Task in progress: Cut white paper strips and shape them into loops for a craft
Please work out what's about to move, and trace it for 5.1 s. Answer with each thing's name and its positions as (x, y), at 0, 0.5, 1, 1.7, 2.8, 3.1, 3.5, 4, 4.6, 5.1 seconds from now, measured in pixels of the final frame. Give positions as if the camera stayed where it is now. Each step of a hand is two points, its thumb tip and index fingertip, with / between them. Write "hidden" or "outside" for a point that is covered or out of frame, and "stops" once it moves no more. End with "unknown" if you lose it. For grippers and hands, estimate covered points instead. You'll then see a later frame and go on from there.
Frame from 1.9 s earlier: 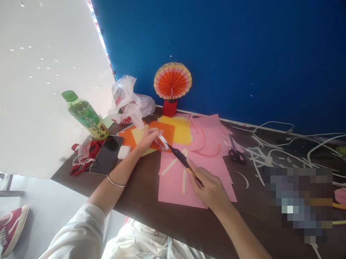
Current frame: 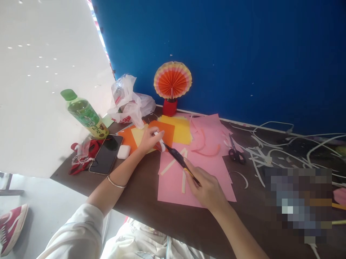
white tape roll: (161, 142) (160, 142) (158, 140) (165, 135) (162, 130) (162, 130) (161, 137) (162, 136) (170, 135) (172, 137)
black utility knife: (182, 161) (182, 161) (183, 162) (204, 154) (193, 158) (194, 158) (190, 164) (196, 157) stops
left hand: (164, 132)/(156, 138) (161, 129)/(154, 137) (157, 125)/(152, 135) (155, 124)/(158, 130) (152, 130)/(153, 124) (152, 131)/(155, 123) (156, 132)/(155, 129) (156, 128)/(159, 127) (169, 138)/(173, 138) (169, 139)/(170, 145)
right hand: (189, 173)/(185, 158) (188, 173)/(185, 157) (189, 173)/(185, 158) (207, 161)/(208, 149) (197, 166)/(197, 153) (198, 169)/(198, 154) (197, 175)/(194, 160) (199, 167)/(198, 152) (201, 166)/(202, 153) (202, 166)/(202, 154)

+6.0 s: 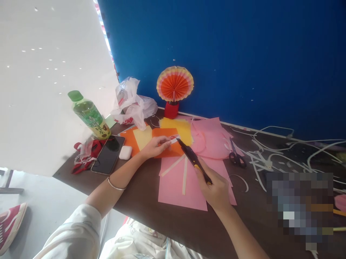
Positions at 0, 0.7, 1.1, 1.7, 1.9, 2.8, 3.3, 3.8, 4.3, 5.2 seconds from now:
white tape roll: (170, 141) (168, 140) (167, 140) (168, 140) (168, 141) (170, 138) (178, 155) (194, 156) (192, 156) (191, 156)
black utility knife: (194, 159) (198, 160) (193, 162) (192, 162) (191, 161) (240, 152) (250, 157) stops
left hand: (171, 142)/(170, 148) (165, 140)/(163, 142) (166, 140)/(163, 142) (169, 141)/(163, 145) (170, 140)/(164, 145) (165, 132)/(168, 133) (174, 144)/(179, 142) (192, 170)/(197, 169) (192, 169)/(194, 171) (193, 170)/(193, 174)
right hand: (198, 170)/(198, 157) (201, 171)/(202, 158) (197, 172)/(197, 159) (195, 172)/(195, 159) (195, 172)/(194, 159) (237, 167)/(245, 153) (185, 170)/(183, 162) (202, 165)/(199, 160) (203, 173)/(196, 163) (205, 172)/(196, 163)

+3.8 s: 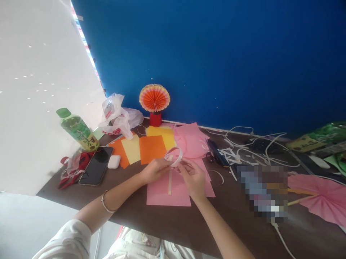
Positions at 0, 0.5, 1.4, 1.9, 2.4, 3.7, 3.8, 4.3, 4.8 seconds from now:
white tape roll: (174, 157) (173, 157) (172, 157) (170, 157) (170, 157) (166, 148) (165, 148) (162, 147) (153, 145)
white tape strip: hidden hidden hidden hidden hidden (183, 159) (182, 160) (178, 161) (174, 157)
left hand: (173, 169)/(177, 167) (172, 168)/(175, 170) (173, 169)/(175, 173) (171, 168)/(172, 173) (173, 164)/(176, 169) (163, 158)/(165, 158) (162, 158)/(165, 158) (164, 157)/(165, 155) (160, 153)/(158, 153)
right hand: (180, 164)/(178, 160) (183, 171)/(176, 163) (184, 170)/(177, 163) (183, 171)/(175, 164) (178, 170)/(172, 165) (194, 163)/(192, 163) (193, 164)/(191, 164) (188, 167)/(186, 167) (190, 169)/(189, 169)

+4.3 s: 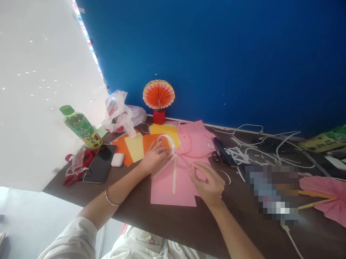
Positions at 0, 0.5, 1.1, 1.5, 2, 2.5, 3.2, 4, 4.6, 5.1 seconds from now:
white tape roll: (166, 145) (157, 144) (154, 141) (141, 132) (139, 139) stops
white tape strip: (183, 160) (179, 156) (181, 163) (178, 159) (184, 157) (184, 160) (195, 163) (218, 153) (194, 161) (196, 166)
curved orange paper strip: (191, 144) (191, 144) (191, 144) (191, 144) (191, 144) (191, 144) (191, 144) (190, 145) (174, 159) (174, 158)
left hand: (168, 156)/(169, 154) (164, 151)/(163, 151) (161, 147)/(160, 151) (146, 141)/(148, 137) (170, 157)/(174, 149) (172, 157)/(174, 155) (185, 168)/(187, 162) (176, 150)/(180, 151) (169, 159)/(172, 159) (169, 155)/(170, 152)
right hand: (194, 167)/(192, 167) (197, 169)/(195, 169) (200, 168)/(198, 168) (202, 161)/(202, 161) (195, 160)/(193, 160) (198, 163)/(194, 162) (191, 165)/(190, 163) (216, 155)/(216, 154) (194, 162)/(195, 162) (197, 164)/(198, 167)

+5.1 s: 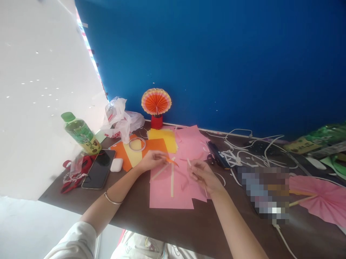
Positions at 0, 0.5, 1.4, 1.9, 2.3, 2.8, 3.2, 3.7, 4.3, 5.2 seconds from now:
white tape strip: (193, 169) (196, 173) (188, 178) (179, 175) (178, 175) (178, 176) (178, 175) (178, 176) (177, 176) (179, 166)
curved orange paper strip: (172, 162) (174, 164) (177, 173) (176, 178) (175, 179) (175, 179) (175, 180) (175, 179) (174, 179) (177, 172)
flat wooden craft stick: (162, 170) (161, 166) (164, 156) stops
left hand: (167, 160)/(168, 157) (167, 160)/(167, 159) (172, 167)/(171, 164) (173, 170)/(174, 168) (173, 171)/(174, 169) (174, 171)/(174, 169) (173, 171)/(173, 169) (173, 172)/(174, 170) (173, 174)/(174, 171) (177, 168)/(178, 163)
right hand: (193, 168)/(194, 170) (192, 170)/(194, 171) (181, 170)/(185, 175) (178, 173)/(185, 179) (177, 174)/(185, 179) (177, 174)/(184, 179) (178, 174)/(184, 179) (178, 174)/(184, 179) (178, 174)/(183, 180) (181, 167)/(182, 171)

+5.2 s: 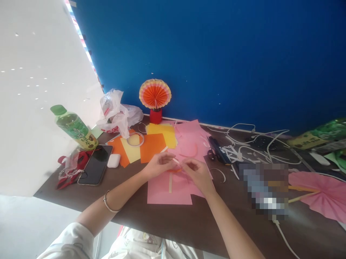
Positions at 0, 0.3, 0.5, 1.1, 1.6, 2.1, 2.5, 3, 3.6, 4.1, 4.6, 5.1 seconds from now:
curved orange paper strip: (176, 168) (176, 167) (175, 164) (175, 163) (176, 163) (175, 161) stops
left hand: (176, 164)/(177, 159) (177, 161)/(181, 166) (175, 158)/(180, 164) (174, 159)/(177, 165) (174, 156)/(176, 162) (172, 154)/(175, 160) (173, 155)/(175, 160) (175, 157)/(177, 162) (173, 155)/(175, 161) (172, 155)/(175, 161) (172, 155)/(175, 159) (172, 154)/(175, 157)

